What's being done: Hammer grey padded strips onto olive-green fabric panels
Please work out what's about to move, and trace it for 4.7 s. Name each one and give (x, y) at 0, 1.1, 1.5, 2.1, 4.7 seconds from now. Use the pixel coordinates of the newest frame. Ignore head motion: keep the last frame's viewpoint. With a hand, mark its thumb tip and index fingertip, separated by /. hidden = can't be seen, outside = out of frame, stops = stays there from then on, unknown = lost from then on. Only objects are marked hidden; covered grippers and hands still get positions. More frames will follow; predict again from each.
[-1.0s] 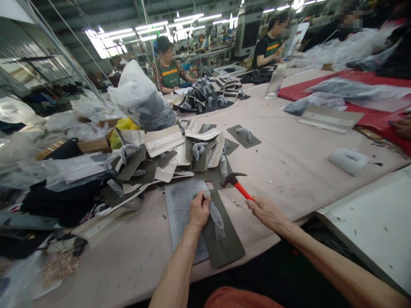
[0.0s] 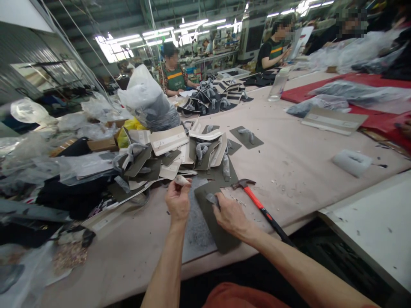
claw hammer with orange and black handle: (260, 206) (258, 210) (231, 189) (243, 186) (260, 205)
small white-wrapped punch tool: (182, 181) (203, 187) (206, 190) (206, 188) (187, 197)
left hand: (188, 182)/(185, 180) (206, 191)/(207, 187) (209, 192)/(209, 191) (208, 192)/(209, 190) (192, 197)/(189, 195)
right hand: (217, 205)/(215, 200) (249, 204)/(252, 208) (230, 188)/(234, 192) (240, 186)/(244, 192) (247, 136)/(254, 128)

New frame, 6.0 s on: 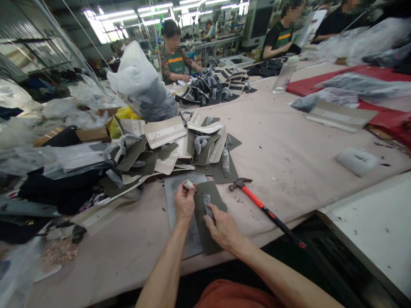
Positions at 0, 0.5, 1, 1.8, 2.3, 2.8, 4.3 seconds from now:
claw hammer with orange and black handle: (260, 204) (259, 202) (258, 212) (233, 191) (260, 207) (260, 207) (257, 210)
small white-wrapped punch tool: (188, 185) (197, 184) (202, 186) (203, 189) (202, 185) (166, 178) (201, 187)
olive-green panel with grey strip: (211, 216) (214, 218) (214, 218) (214, 218) (214, 218) (197, 213) (216, 221)
left hand: (194, 187)/(190, 183) (201, 185)/(200, 183) (204, 190)/(205, 184) (205, 191)/(207, 186) (206, 191)/(206, 182) (177, 177)/(173, 176) (204, 192)/(206, 189)
right hand: (207, 218)/(206, 206) (250, 198)/(252, 191) (246, 198)/(248, 203) (230, 189)/(235, 194) (231, 206)/(223, 198) (212, 205)/(209, 201) (250, 208)/(253, 210)

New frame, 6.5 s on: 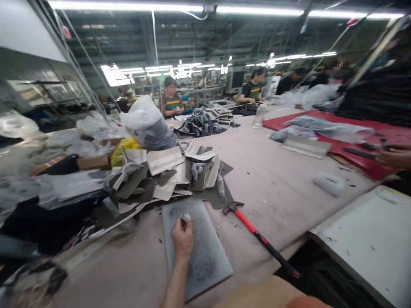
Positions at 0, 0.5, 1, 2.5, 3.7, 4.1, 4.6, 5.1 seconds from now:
claw hammer with orange and black handle: (251, 228) (251, 228) (251, 228) (254, 233) (243, 222) (232, 221) (257, 227) (257, 227)
small white-wrapped punch tool: (186, 220) (187, 218) (184, 219) (205, 219) (204, 220) (205, 221) (205, 217) (172, 201)
olive-green panel with grey strip: (220, 191) (218, 191) (217, 229) (217, 258) (217, 258) (217, 258) (217, 258) (199, 245)
left hand: (190, 219)/(189, 218) (194, 217)/(190, 216) (190, 219)/(185, 214) (206, 223)/(209, 219) (206, 225)/(207, 220) (206, 224)/(207, 220) (207, 224)/(207, 212) (183, 201)/(175, 200)

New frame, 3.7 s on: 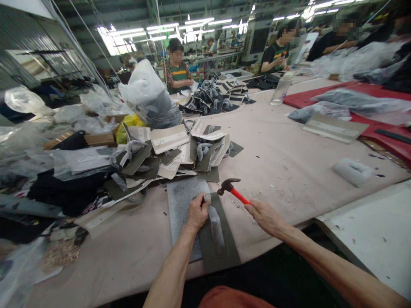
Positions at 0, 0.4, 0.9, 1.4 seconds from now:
claw hammer with orange and black handle: (247, 203) (236, 202) (261, 209) (261, 209)
small white-wrapped punch tool: (207, 198) (208, 199) (208, 195) (175, 179)
olive-green panel with grey strip: (218, 232) (218, 232) (218, 232) (200, 220)
left hand: (208, 202)/(210, 198) (208, 202)/(210, 198) (210, 202)/(210, 191) (185, 180)/(178, 179)
right hand: (246, 202)/(251, 212) (235, 202)/(240, 207) (236, 210)/(228, 200) (216, 207)/(211, 203)

